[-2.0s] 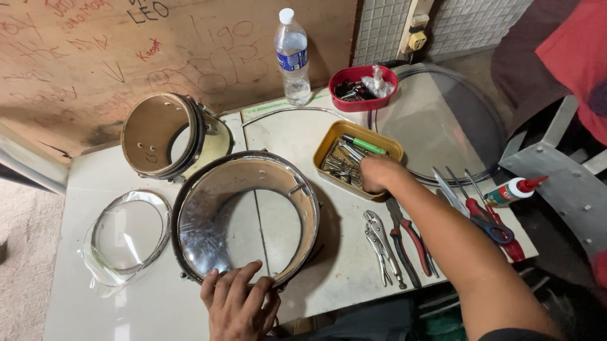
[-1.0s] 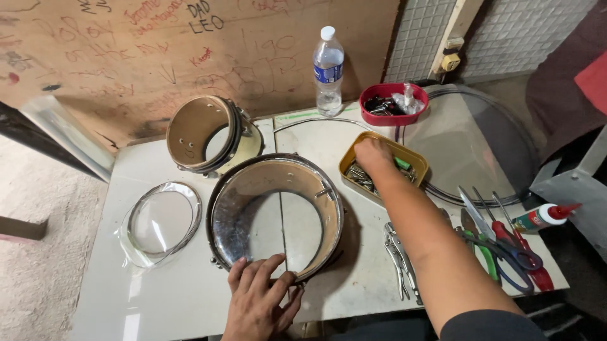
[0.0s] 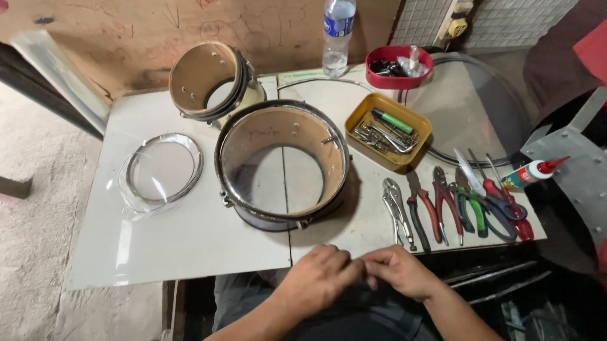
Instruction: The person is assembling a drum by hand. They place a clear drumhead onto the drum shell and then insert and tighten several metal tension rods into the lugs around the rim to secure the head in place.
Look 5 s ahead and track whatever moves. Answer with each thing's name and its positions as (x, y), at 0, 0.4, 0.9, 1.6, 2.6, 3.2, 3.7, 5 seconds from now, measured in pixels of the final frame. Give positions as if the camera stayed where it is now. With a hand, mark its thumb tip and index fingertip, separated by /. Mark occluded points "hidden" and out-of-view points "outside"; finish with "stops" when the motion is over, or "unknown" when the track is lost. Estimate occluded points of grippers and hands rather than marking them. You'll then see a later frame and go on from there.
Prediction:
metal tension rod: (340, 204) (320, 249) (314, 251) (311, 216) hidden hidden (308, 219) (311, 217)
left hand: (355, 273)/(356, 265) (313, 254)/(306, 246) (313, 276)/(315, 265) (302, 218)/(308, 217) (305, 222)/(307, 225) (306, 223)/(307, 224) (268, 196)/(259, 183) (275, 222)/(261, 206)
right hand: (364, 264)/(351, 267) (332, 241)/(328, 235) (322, 249)/(309, 237) (326, 230)/(320, 215) (305, 226)/(312, 222) (308, 225)/(312, 224) (302, 223)/(309, 223) (310, 225)/(313, 226)

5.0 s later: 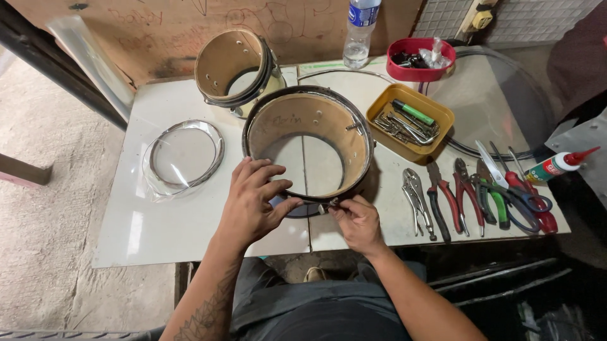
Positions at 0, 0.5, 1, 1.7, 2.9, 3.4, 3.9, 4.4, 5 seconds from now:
metal tension rod: (334, 202) (334, 203) (333, 202) (333, 203) (333, 203) (333, 203) (361, 180) stops
left hand: (303, 201)/(290, 186) (303, 200)/(289, 184) (303, 200)/(290, 184) (305, 200)/(291, 183) (305, 200)/(291, 184) (304, 201)/(292, 184) (334, 196)/(325, 180) (345, 115)/(343, 115) (334, 112)/(335, 108)
right hand: (333, 210)/(336, 211) (332, 209)/(334, 213) (328, 208)/(334, 210) (324, 209)/(336, 210) (323, 208)/(335, 210) (326, 207)/(332, 208) (358, 185)/(361, 186) (359, 188)/(358, 187) (356, 186)/(355, 181)

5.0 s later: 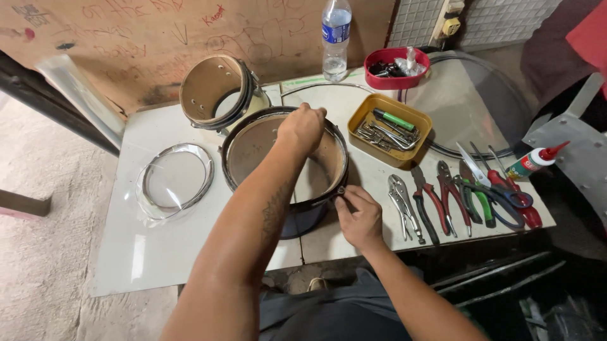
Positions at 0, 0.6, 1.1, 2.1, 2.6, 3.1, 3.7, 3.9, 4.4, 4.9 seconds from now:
large blue drum with clear head: (285, 167) (285, 169) (285, 169) (285, 169) (285, 168) (303, 172) stops
metal drum key: hidden hidden hidden (343, 182) (350, 178) (371, 148) (368, 146) (375, 153) stops
left hand: (316, 127)/(317, 123) (298, 150)/(299, 143) (340, 171)/(336, 171) (282, 155)/(295, 148) (236, 200)/(239, 180) (292, 213)/(287, 195) (285, 208)/(268, 185) stops
right hand: (339, 198)/(338, 193) (339, 197)/(337, 199) (347, 202)/(350, 198) (350, 187)/(346, 178) (345, 186)/(347, 179) (376, 149)/(369, 139) (358, 141)/(376, 149) (374, 152)/(381, 145) (369, 135)/(387, 157) (378, 158)/(366, 144)

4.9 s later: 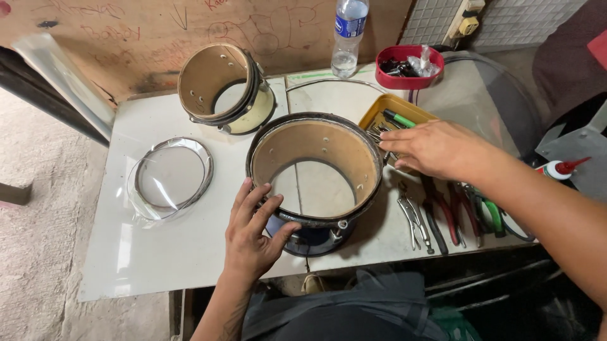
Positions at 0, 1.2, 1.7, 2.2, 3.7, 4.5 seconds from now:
large blue drum with clear head: (315, 178) (313, 210) (317, 229) (318, 231) (316, 184) (315, 184)
metal drum key: (387, 154) (418, 223) (422, 244) (425, 248) (386, 159) (383, 161)
left hand: (300, 221)/(279, 196) (259, 257)/(228, 215) (261, 288)/(221, 248) (262, 292)/(223, 253) (270, 195)/(246, 175) (269, 194)/(244, 175)
right hand: (394, 164)/(381, 148) (396, 220)/(402, 211) (404, 244)/(411, 235) (411, 255)/(416, 236) (380, 152)/(392, 160) (382, 154)/(394, 169)

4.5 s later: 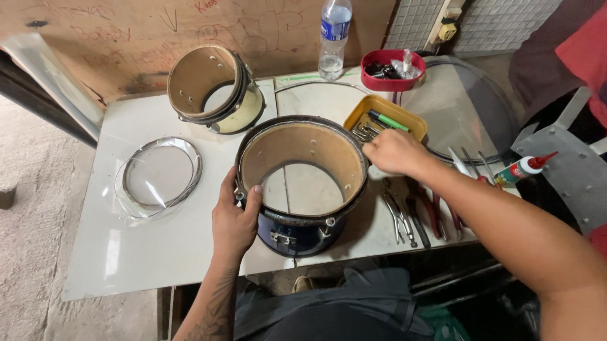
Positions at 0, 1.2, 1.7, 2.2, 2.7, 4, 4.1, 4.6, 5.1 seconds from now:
metal drum key: (368, 157) (370, 154) (362, 189) (359, 195) (362, 198) (361, 140) (363, 141) (367, 143) (364, 148)
left hand: (257, 186)/(232, 170) (276, 224)/(257, 188) (293, 224)/(265, 198) (310, 221)/(279, 201) (310, 220)/(279, 201) (347, 221)/(338, 203) (350, 232)/(332, 206) (272, 233)/(256, 216) (309, 240)/(286, 233)
right hand: (367, 150)/(379, 165) (385, 157)/(375, 154) (376, 189)/(362, 185) (383, 194)/(368, 197) (370, 196)/(362, 194) (355, 123)/(348, 120) (391, 129)/(356, 130) (369, 153)/(373, 136) (354, 114)/(367, 123)

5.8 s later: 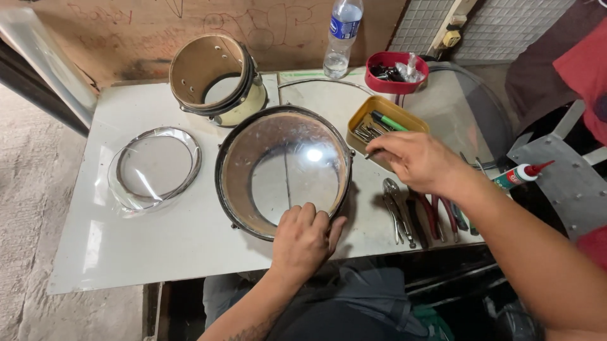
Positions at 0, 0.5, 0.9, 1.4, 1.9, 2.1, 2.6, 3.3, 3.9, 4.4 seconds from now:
large blue drum with clear head: (284, 173) (283, 174) (288, 176) (291, 177) (290, 174) (292, 175) (322, 177) stops
metal drum key: (370, 154) (354, 151) (355, 149) (357, 151) (357, 147) hidden hidden hidden (398, 176) (395, 209)
left hand: (342, 218)/(319, 229) (340, 218)/(319, 230) (349, 219)/(327, 229) (269, 180)/(249, 172) (225, 170)/(228, 175) (228, 170)/(232, 177) (260, 194)/(261, 203) (263, 197)/(262, 210) (243, 180)/(235, 178) (257, 155)/(246, 154)
right hand: (383, 155)/(368, 148) (367, 145)/(353, 147) (368, 147)/(361, 152) (355, 149)/(372, 143) (363, 155)/(355, 138) (348, 150)/(370, 143) (390, 140)/(378, 124) (368, 116)/(378, 113) (410, 178)/(399, 172) (405, 213)/(393, 214)

